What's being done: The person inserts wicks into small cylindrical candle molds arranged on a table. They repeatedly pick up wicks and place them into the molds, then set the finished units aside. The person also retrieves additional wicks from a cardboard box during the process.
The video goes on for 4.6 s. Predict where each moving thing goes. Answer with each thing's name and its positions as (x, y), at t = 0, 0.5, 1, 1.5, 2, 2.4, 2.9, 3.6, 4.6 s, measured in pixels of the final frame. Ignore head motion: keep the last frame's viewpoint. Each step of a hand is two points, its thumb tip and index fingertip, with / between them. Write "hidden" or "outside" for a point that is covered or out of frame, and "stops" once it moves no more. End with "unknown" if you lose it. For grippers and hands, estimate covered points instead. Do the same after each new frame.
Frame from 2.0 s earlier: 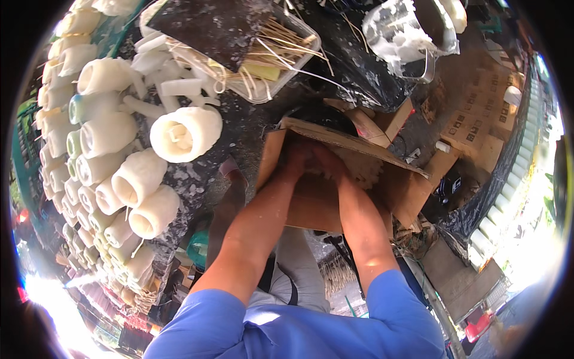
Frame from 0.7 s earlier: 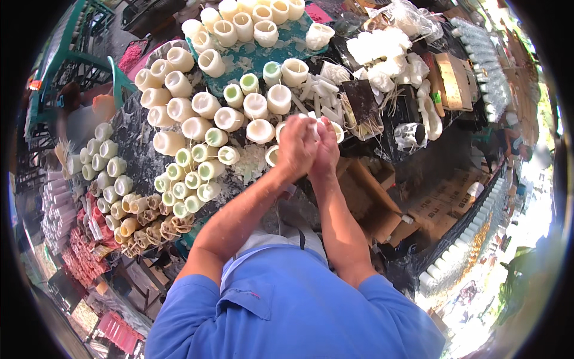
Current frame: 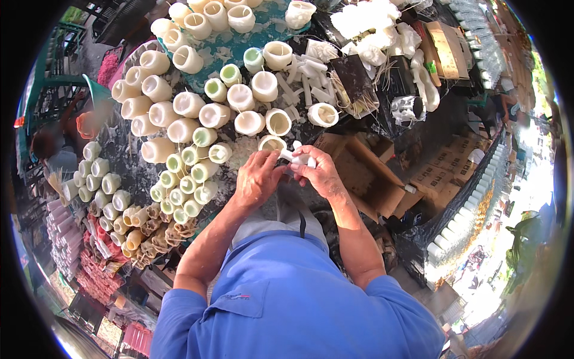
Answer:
handful of white wax pieces: (299, 157) (284, 158) (284, 155) (284, 159) (283, 149) (282, 142) (275, 148) hidden hidden
left hand: (279, 168)/(279, 153) (269, 137)/(268, 135) (272, 136)/(271, 133) (266, 164)/(266, 159) (271, 168)/(273, 164) (270, 160)/(271, 154) (267, 139)/(266, 136) (268, 138)/(268, 134) (265, 151)/(264, 141)
right hand: (293, 166)/(293, 157) (275, 168)/(273, 159) (276, 163)/(270, 147) (283, 167)/(271, 148) (275, 152)/(270, 138) (284, 146)/(279, 134) (278, 156)/(278, 144) (277, 155)/(272, 147) (274, 150)/(277, 143)

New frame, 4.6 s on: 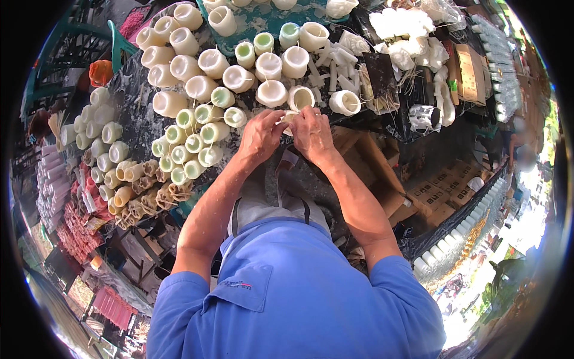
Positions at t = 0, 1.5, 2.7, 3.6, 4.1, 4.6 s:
white wax stick: hidden hidden hidden hidden (335, 56) (313, 129)
left hand: (281, 125)/(282, 115) (281, 138)/(283, 111) (287, 134)/(288, 111) (278, 146)/(272, 124) (283, 134)/(281, 121) (297, 109)/(293, 105)
right hand: (290, 127)/(294, 121) (294, 143)/(304, 118) (296, 131)/(300, 112) (317, 69)/(324, 66) (334, 72)/(342, 69) (317, 135)/(322, 130)

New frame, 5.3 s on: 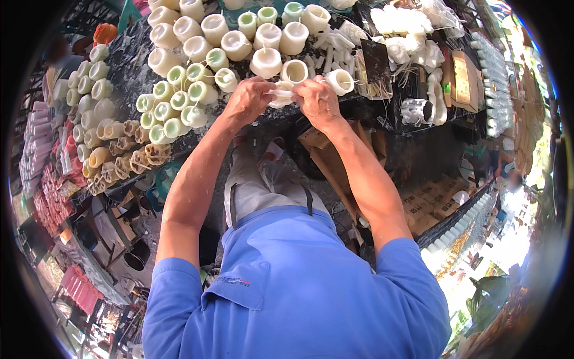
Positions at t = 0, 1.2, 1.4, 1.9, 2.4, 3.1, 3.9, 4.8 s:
white wax stick: (283, 93) (298, 94) (307, 100) (305, 120) (295, 140) (255, 122) (292, 98) (283, 96)
left hand: (272, 97)/(273, 89) (291, 98)/(292, 91) (298, 107)/(302, 98) (298, 125)/(299, 118) (291, 143)/(289, 137) (254, 130)/(257, 119) (269, 113)/(266, 99) (270, 95)/(270, 94)
right hand: (294, 97)/(295, 91) (301, 99)/(301, 90) (309, 108)/(308, 97) (310, 127)/(310, 117) (302, 142)/(307, 140) (334, 54)/(341, 49) (304, 101)/(308, 101) (298, 98)/(298, 93)

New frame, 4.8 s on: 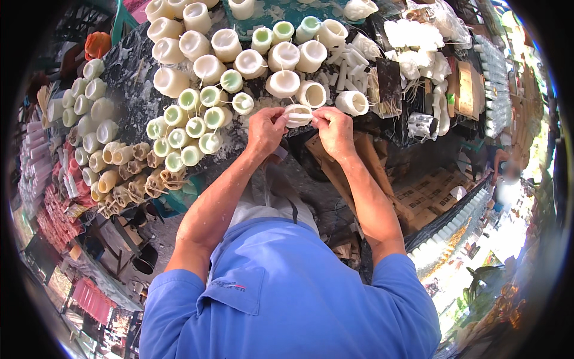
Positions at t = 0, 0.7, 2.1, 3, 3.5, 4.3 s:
white wax stick: (299, 116) (296, 118) (330, 147) (319, 150) (305, 146) (286, 163)
left hand: (286, 115)/(285, 112) (282, 119)/(278, 113) (330, 152)/(326, 160) (323, 152)/(322, 151) (312, 153)/(311, 145) (294, 165)/(289, 159)
right hand: (314, 118)/(314, 114) (309, 122)/(309, 115) (328, 165)/(339, 140) (308, 173)/(324, 141) (302, 173)/(327, 142) (302, 164)/(297, 156)

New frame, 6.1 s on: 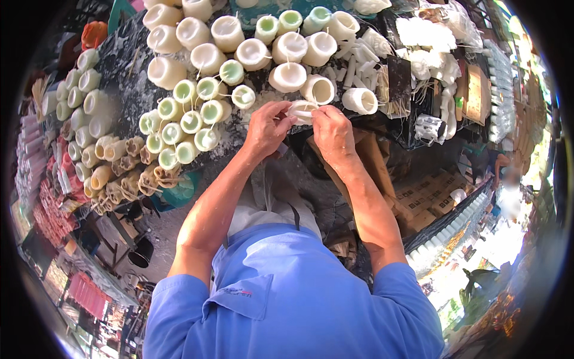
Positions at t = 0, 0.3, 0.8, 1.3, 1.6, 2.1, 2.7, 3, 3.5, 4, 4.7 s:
left hand: (291, 119)/(290, 106) (290, 113)/(290, 104) (294, 117)/(299, 108) (293, 119)/(306, 110) (286, 120)/(303, 109) (282, 120)/(303, 109) (285, 120)/(302, 109) (281, 117)/(279, 106) (291, 115)/(284, 107) stops
right hand: (315, 118)/(314, 116) (309, 117)/(309, 111) (303, 119)/(310, 112) (304, 117)/(306, 116) (304, 119)/(306, 118) (303, 119)/(306, 113) (302, 120)/(306, 120) (305, 120)/(307, 118) (310, 111)/(311, 108) (309, 114)/(310, 110) (310, 109)/(316, 106)

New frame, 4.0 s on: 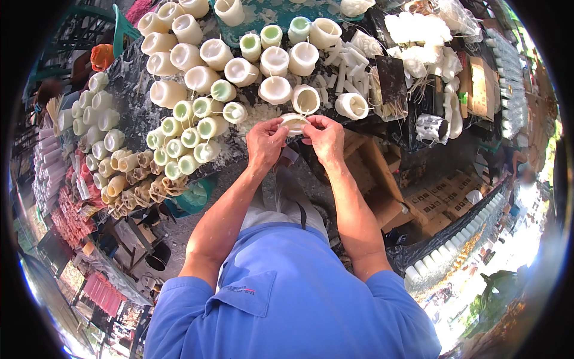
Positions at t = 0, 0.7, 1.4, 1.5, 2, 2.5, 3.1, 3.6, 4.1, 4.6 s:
left hand: (285, 128)/(279, 120) (286, 129)/(281, 121) (289, 133)/(289, 128) (290, 133)/(290, 128) (289, 133)/(289, 129) (289, 133)/(287, 129) (291, 135)/(291, 128) (286, 136)/(277, 119) (286, 139)/(277, 119) (288, 137)/(281, 113)
right hand: (302, 126)/(303, 122) (300, 121)/(306, 118) (327, 94)/(326, 95) (328, 93)/(327, 93) (327, 93)/(327, 93) (310, 132)/(307, 120) (302, 128)/(296, 121) (311, 123)/(306, 117) (303, 122)/(305, 116) (306, 133)/(307, 112)

